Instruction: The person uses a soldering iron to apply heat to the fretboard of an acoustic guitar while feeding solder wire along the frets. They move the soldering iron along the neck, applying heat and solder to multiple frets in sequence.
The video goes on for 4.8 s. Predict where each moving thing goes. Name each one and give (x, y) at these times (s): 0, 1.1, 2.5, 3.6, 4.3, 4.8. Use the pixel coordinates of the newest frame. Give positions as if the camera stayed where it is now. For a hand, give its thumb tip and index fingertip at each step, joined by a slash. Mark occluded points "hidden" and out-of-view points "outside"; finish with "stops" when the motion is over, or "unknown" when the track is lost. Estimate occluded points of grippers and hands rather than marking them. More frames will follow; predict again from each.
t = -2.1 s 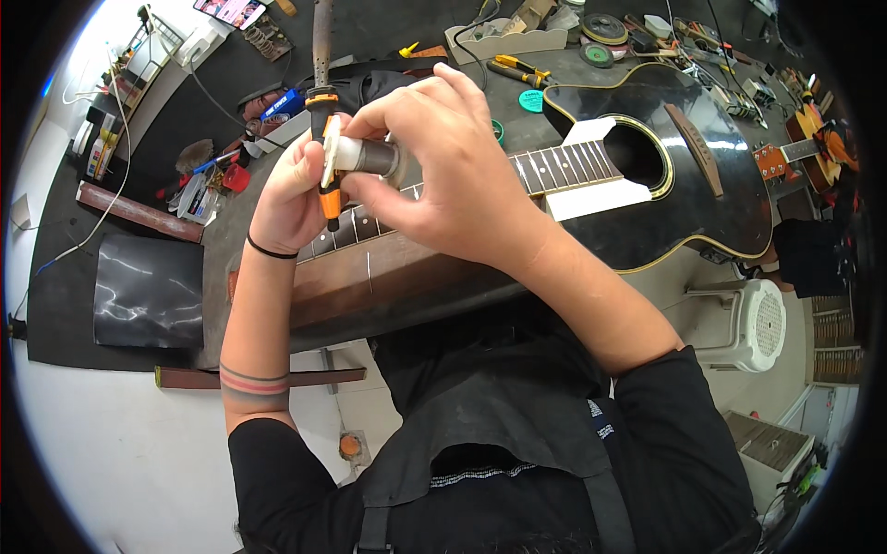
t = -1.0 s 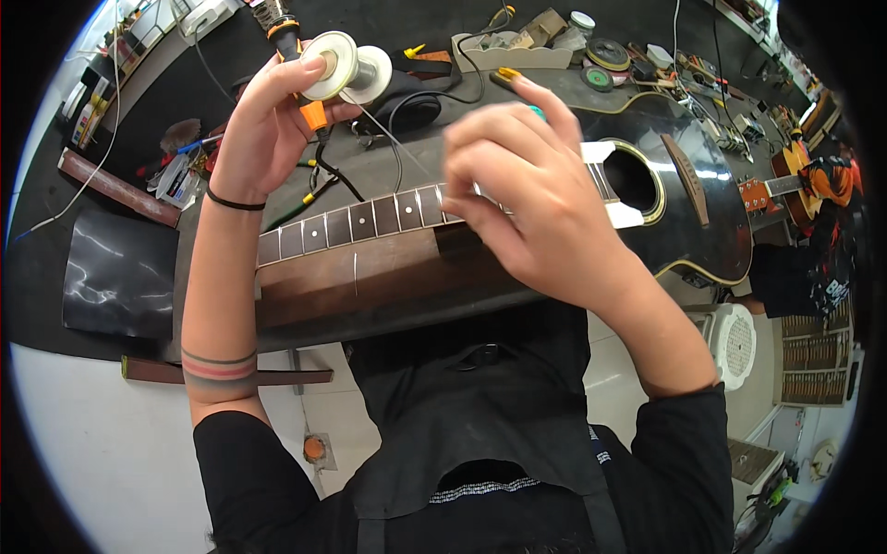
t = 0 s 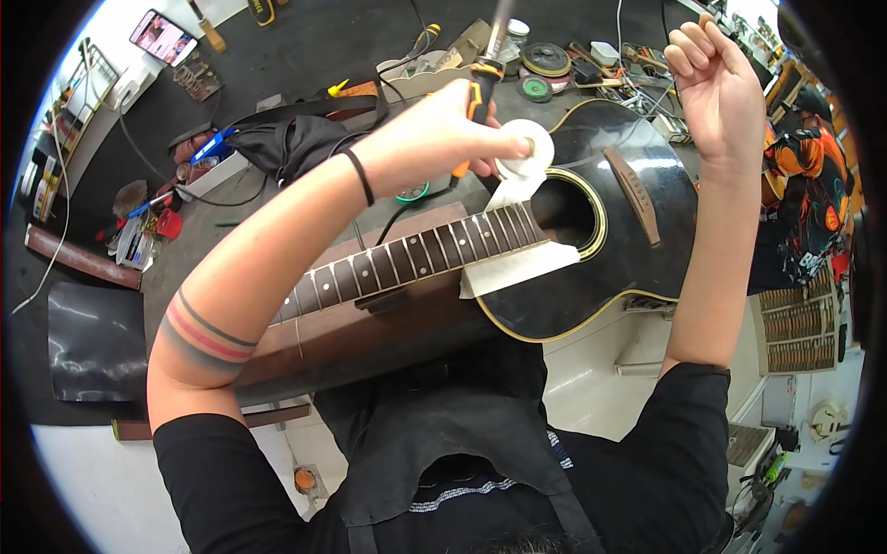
soldering iron with black and orange handle: (488, 69) (458, 51) (358, 171) stops
strand of solder wire: (643, 118) (571, 214) (533, 182) (549, 214) stops
left hand: (528, 148)/(493, 125) (479, 68)/(458, 101) (331, 172)/(330, 163) stops
right hand: (711, 23)/(708, 36) (604, 259)/(584, 251) (541, 155)/(539, 147) (568, 237)/(578, 237) (576, 224)/(572, 218) (573, 233)/(573, 226)

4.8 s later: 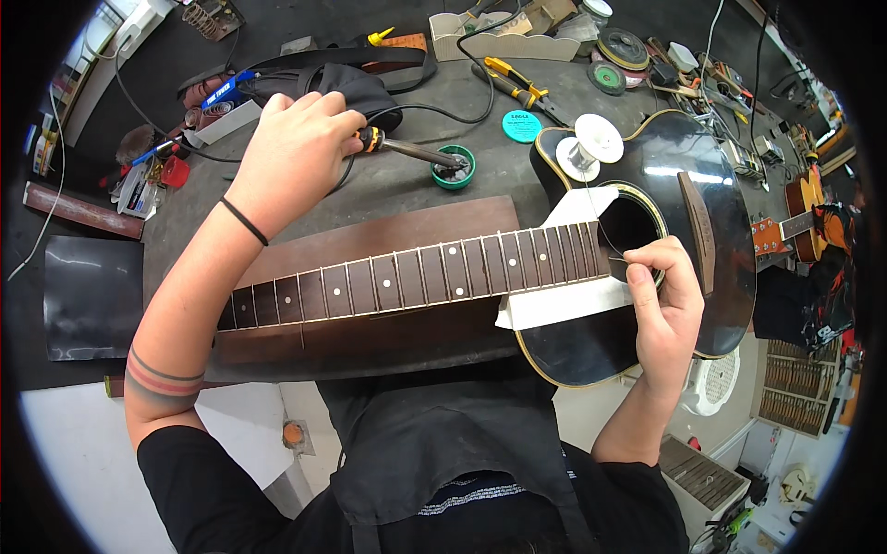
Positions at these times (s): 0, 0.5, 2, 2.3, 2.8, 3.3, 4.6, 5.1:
soldering iron with black and orange handle: (385, 143) (313, 148) (272, 202) stops
left hand: (351, 140)/(352, 127) (278, 165)/(283, 153) (240, 228)/(244, 213) (236, 224)/(255, 219) stops
right hand: (630, 268)/(632, 261) (630, 281)/(632, 273) (617, 293)/(619, 290) stops

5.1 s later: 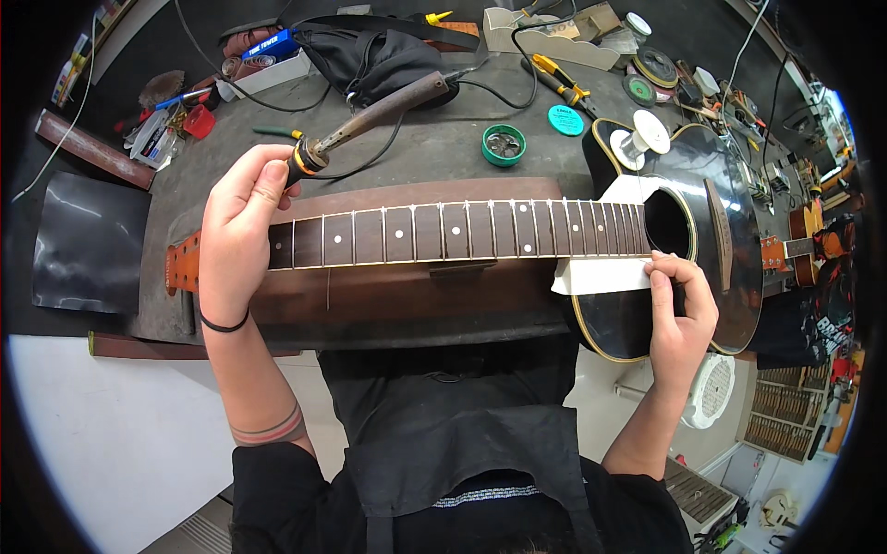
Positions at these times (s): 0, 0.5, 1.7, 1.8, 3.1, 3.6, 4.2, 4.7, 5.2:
soldering iron with black and orange handle: (324, 145) (324, 147) (326, 131) (320, 127) (313, 123) (309, 125) (306, 125) (300, 126) (359, 144)
strand of solder wire: (646, 233) (645, 232) (653, 239) (661, 232) hidden hidden (650, 207) (621, 235) (579, 223)
left hand: (283, 158)/(300, 162) (284, 158)/(301, 162) (290, 157)/(299, 154) (299, 161)/(300, 154) (294, 166)/(288, 153) (294, 167)/(288, 154) (291, 165)/(289, 150) (275, 163)/(272, 136) (321, 166)/(324, 135)
right hand: (659, 273)/(658, 270) (659, 271)/(658, 267) (693, 255)/(687, 239) (708, 233)/(704, 219) (531, 115)/(535, 111) (535, 109)/(544, 101) (658, 174)/(660, 175) (637, 255)/(641, 249) (596, 242)/(600, 235)

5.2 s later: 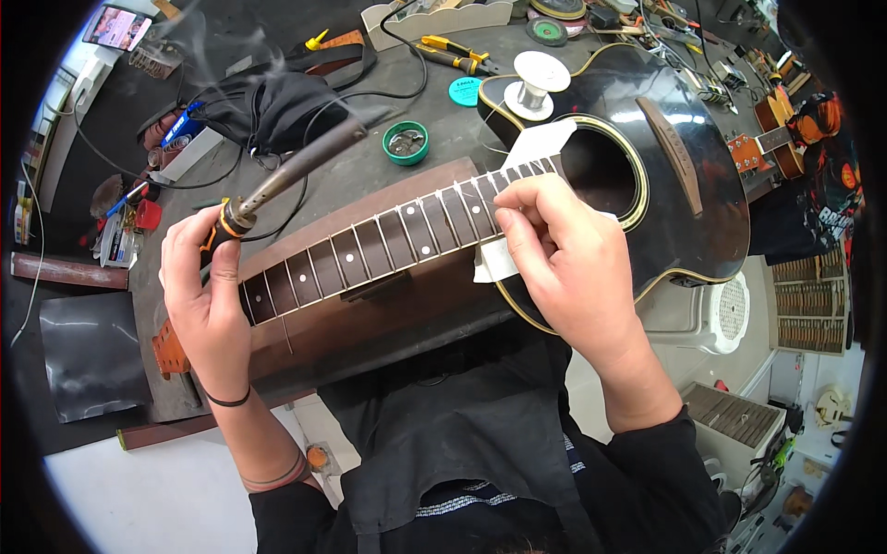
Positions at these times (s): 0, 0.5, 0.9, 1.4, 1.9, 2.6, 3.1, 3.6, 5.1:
soldering iron with black and orange handle: (251, 206) (285, 213) (295, 210) (299, 208) (301, 211) (306, 228) (308, 235) (310, 248) (309, 251)
strand of solder wire: (484, 201) (476, 197) (472, 197) (474, 198) (476, 201) (484, 216) (489, 228) (495, 233) (499, 234)
left hand: (226, 239)/(219, 211) (236, 245)/(234, 207) (242, 240)/(243, 199) (243, 236)/(248, 197) (244, 239)/(247, 199) (251, 254)/(251, 215) (257, 262)/(252, 223) (260, 276)/(253, 234) (259, 282)/(257, 242)
right hand: (510, 214)/(512, 205) (501, 212)/(509, 206) (497, 208)/(507, 205) (498, 209)/(506, 206) (500, 215)/(509, 212) (506, 231)/(518, 229) (520, 241)/(523, 239) (527, 245)/(532, 246) (521, 249)/(538, 247)

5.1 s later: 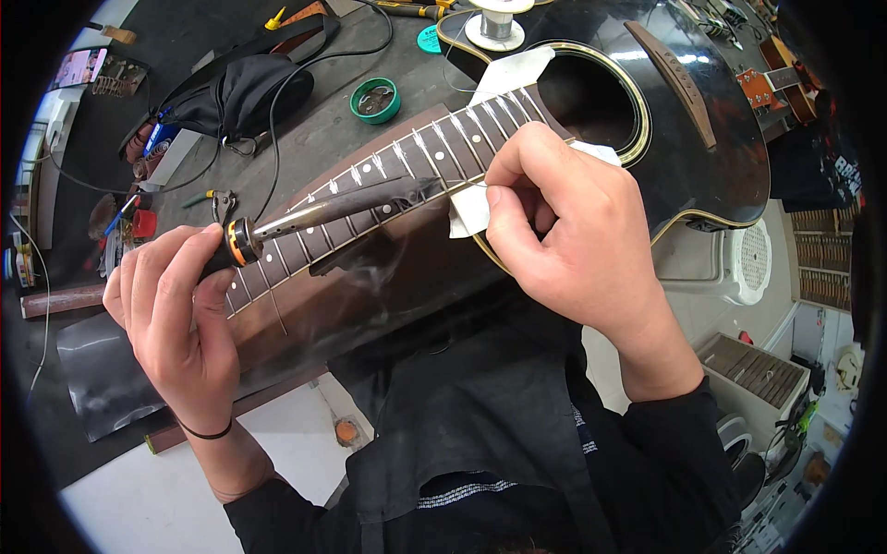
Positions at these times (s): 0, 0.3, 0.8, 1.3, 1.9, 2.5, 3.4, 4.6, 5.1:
soldering iron with black and orange handle: (266, 231) (266, 226) (256, 211) (253, 191) stops
strand of solder wire: (468, 181) (462, 173) (449, 153) (437, 135) stops
left hand: (222, 272)/(211, 233) (218, 265)/(209, 226) (209, 251)/(200, 212) (204, 234)/(197, 196) stops
right hand: (498, 196)/(517, 191) (494, 181)/(507, 178) (488, 160)/(493, 154) (474, 139)/(481, 133) (467, 139)/(475, 132) stops

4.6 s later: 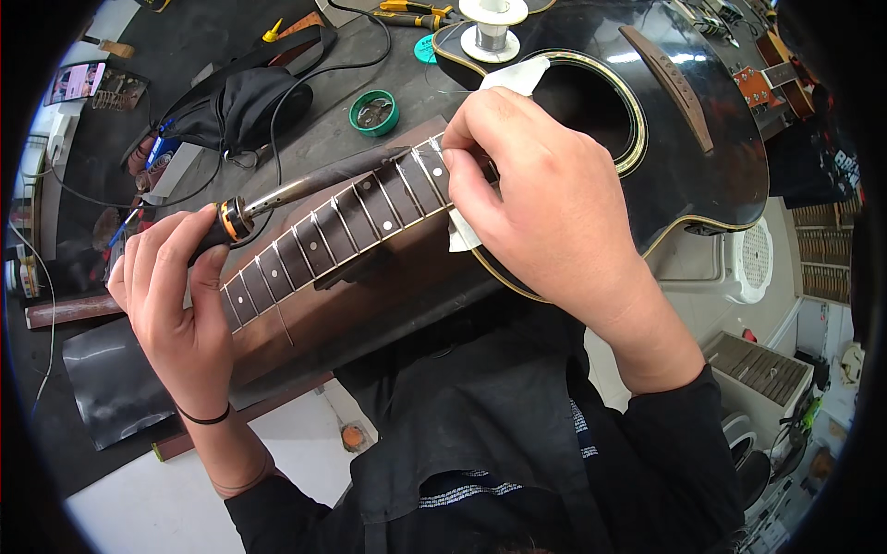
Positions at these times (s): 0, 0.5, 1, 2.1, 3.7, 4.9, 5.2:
soldering iron with black and orange handle: (258, 208) (259, 207) (258, 210) hidden (260, 221) (261, 226) (262, 229)
strand of solder wire: (430, 150) (432, 147) (432, 150) (430, 154) (437, 163) (437, 169) (438, 172)
right hand: (461, 155)/(473, 150) (464, 154)/(477, 149) (465, 153)/(475, 150) (458, 156)/(471, 151) (462, 167)/(474, 160) (463, 176)/(476, 170) (465, 179)/(476, 171)

